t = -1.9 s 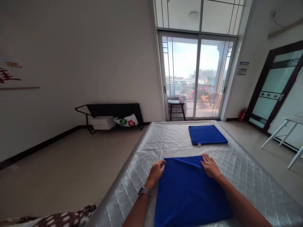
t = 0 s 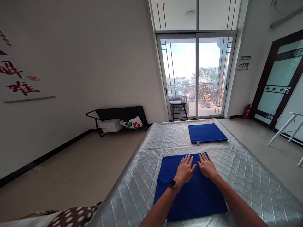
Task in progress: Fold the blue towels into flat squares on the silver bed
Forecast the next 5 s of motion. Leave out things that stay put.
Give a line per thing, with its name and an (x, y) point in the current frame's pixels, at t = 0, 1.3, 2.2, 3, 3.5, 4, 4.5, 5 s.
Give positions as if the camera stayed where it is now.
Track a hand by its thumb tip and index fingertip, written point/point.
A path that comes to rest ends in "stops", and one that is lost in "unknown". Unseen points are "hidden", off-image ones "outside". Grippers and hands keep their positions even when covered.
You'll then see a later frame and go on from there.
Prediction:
blue folded towel: (188, 185) (188, 184) (190, 179) stops
left hand: (193, 165)/(192, 157) (161, 161)/(162, 160) (167, 163)/(167, 158) (182, 161)/(180, 155) (202, 171)/(199, 161) (173, 179)/(167, 170) (176, 182)/(172, 171) (205, 189)/(201, 176)
right hand: (199, 161)/(199, 153) (206, 151)/(207, 153) (201, 159)/(203, 152) (201, 158)/(203, 151) (202, 158)/(203, 151) (203, 160)/(203, 152) (211, 185)/(210, 172) (211, 185)/(209, 173)

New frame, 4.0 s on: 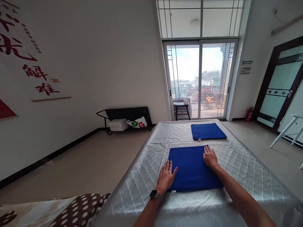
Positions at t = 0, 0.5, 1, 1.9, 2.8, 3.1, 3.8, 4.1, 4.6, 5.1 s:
left hand: (176, 168)/(171, 161) (180, 170)/(176, 162) (205, 176)/(201, 167) (178, 188)/(180, 187) (180, 187)/(182, 190) (202, 178)/(202, 169) unknown
right hand: (204, 153)/(204, 147) (209, 174)/(210, 164) (210, 174)/(209, 164) (213, 187)/(209, 187) (213, 185)/(210, 186) (211, 179)/(211, 168) stops

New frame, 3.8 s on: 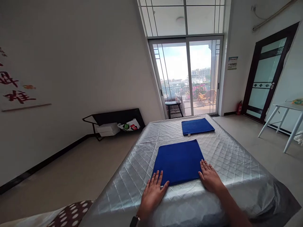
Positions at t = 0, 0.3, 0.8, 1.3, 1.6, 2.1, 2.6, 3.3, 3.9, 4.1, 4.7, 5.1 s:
right hand: (199, 171)/(199, 162) (198, 171)/(198, 161) (197, 172)/(197, 162) (197, 171)/(198, 161) (194, 158)/(195, 151) (192, 153)/(195, 147) (193, 153)/(194, 147) (190, 145)/(192, 140) stops

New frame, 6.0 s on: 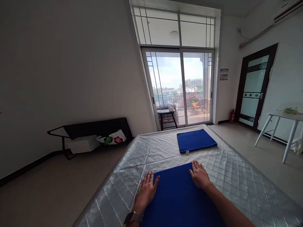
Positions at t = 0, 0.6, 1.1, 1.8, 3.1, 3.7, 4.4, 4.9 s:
left hand: (155, 181)/(155, 174) (177, 172)/(174, 164) (173, 177)/(171, 169) (156, 181)/(149, 175) (175, 180)/(170, 171) (158, 197)/(151, 187) (157, 199)/(149, 189) (166, 196)/(160, 185)
right hand: (190, 169)/(192, 161) (189, 169)/(191, 161) (190, 169)/(192, 161) (191, 169)/(193, 160) (191, 175)/(193, 165) (192, 174)/(194, 165) (198, 197)/(199, 182) (198, 202)/(199, 185)

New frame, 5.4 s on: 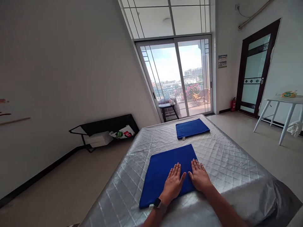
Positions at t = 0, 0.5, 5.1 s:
left hand: (183, 174)/(180, 165) (153, 195)/(151, 184) (195, 196)/(200, 193)

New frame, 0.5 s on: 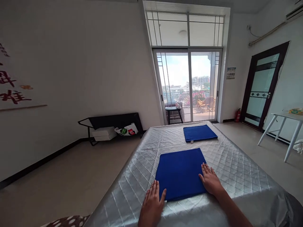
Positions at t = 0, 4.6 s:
left hand: (162, 193)/(160, 183) (218, 191)/(220, 191)

